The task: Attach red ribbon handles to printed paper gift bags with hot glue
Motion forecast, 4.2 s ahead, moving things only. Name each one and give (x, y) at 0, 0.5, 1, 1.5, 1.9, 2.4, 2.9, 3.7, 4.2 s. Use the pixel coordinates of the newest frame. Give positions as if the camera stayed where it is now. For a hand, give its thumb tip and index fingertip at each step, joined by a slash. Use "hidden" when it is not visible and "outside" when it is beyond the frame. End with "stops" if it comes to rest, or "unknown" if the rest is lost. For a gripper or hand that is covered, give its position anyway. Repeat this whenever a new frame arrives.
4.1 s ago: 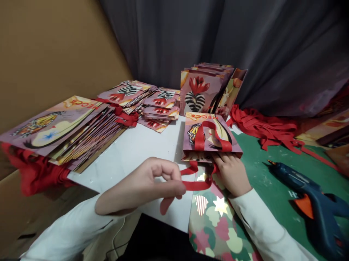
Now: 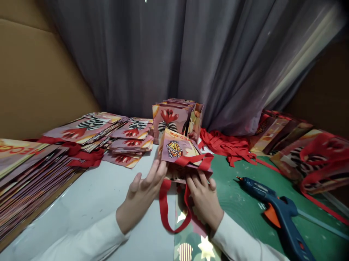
printed gift bag with red handles: (184, 156) (180, 158) (183, 159) (180, 161) (180, 156) (180, 156) (177, 152) (184, 167) (182, 172)
left hand: (152, 185)/(166, 170) (173, 179)/(178, 176) (169, 171)/(167, 177) (170, 183)/(169, 182) (168, 172)/(174, 172) (168, 172)/(164, 174) (165, 170)/(166, 173) (174, 191)/(179, 189) (177, 198)/(182, 196)
right hand: (194, 188)/(187, 177) (190, 177)/(185, 178) (199, 171)/(196, 174) (200, 177)/(190, 179) (197, 170)/(190, 170) (201, 170)/(192, 170) (186, 219)/(177, 193) unknown

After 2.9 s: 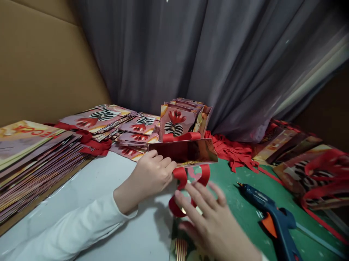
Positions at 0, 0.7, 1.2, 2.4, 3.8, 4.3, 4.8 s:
printed gift bag with red handles: (183, 152) (188, 169) (185, 174) (189, 179) (108, 199) outside outside
left hand: (171, 167)/(171, 170) (176, 188)/(181, 187) (178, 195)/(183, 193) (168, 171)/(171, 173) (80, 194)/(123, 171) unknown

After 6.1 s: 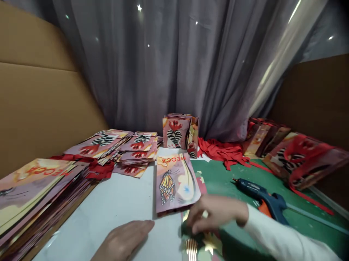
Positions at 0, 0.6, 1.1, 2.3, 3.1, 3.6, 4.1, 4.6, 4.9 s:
printed gift bag with red handles: (30, 181) outside outside (10, 189) (16, 189) (20, 186) (24, 182) (28, 179) (28, 179)
red ribbon strip: hidden (210, 154) (217, 138) (211, 224) (207, 234) (209, 241) (210, 242) (190, 228) (201, 216)
left hand: (142, 241)/(155, 229) (36, 227)/(21, 212) (52, 201)/(44, 186) (65, 189)/(49, 174) (56, 194)/(52, 177) unknown
right hand: (192, 211)/(190, 209) (210, 156)/(208, 156) (215, 122)/(217, 130) (201, 198)/(194, 195) (196, 221)/(190, 223) (195, 224)/(197, 237) (194, 226)/(201, 236) (175, 218)/(182, 226) (181, 207)/(185, 208)

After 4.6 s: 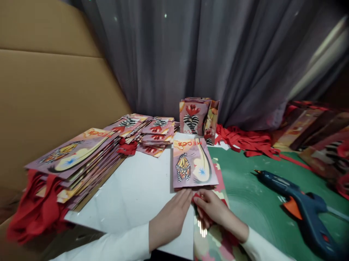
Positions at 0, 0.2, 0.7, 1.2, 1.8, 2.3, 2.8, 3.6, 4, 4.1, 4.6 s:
printed butterfly gift bag without handles: (193, 162) (193, 162) (201, 158) (212, 152) (201, 148) stops
red ribbon strip: (203, 207) (215, 199) (215, 195) (217, 196) (218, 194) (219, 195) (226, 200) (222, 199) (219, 201) (220, 201) (220, 204)
left hand: (180, 213)/(196, 195) (183, 191)/(192, 178) unknown
right hand: (189, 195)/(196, 203) (195, 187)/(199, 189) (196, 181)/(198, 190) (200, 181)/(195, 182) (198, 177)/(202, 191) (200, 177)/(204, 190) (205, 179)/(202, 183) (203, 179)/(204, 188) (205, 180)/(205, 188) (205, 180)/(205, 187) (204, 180)/(208, 193)

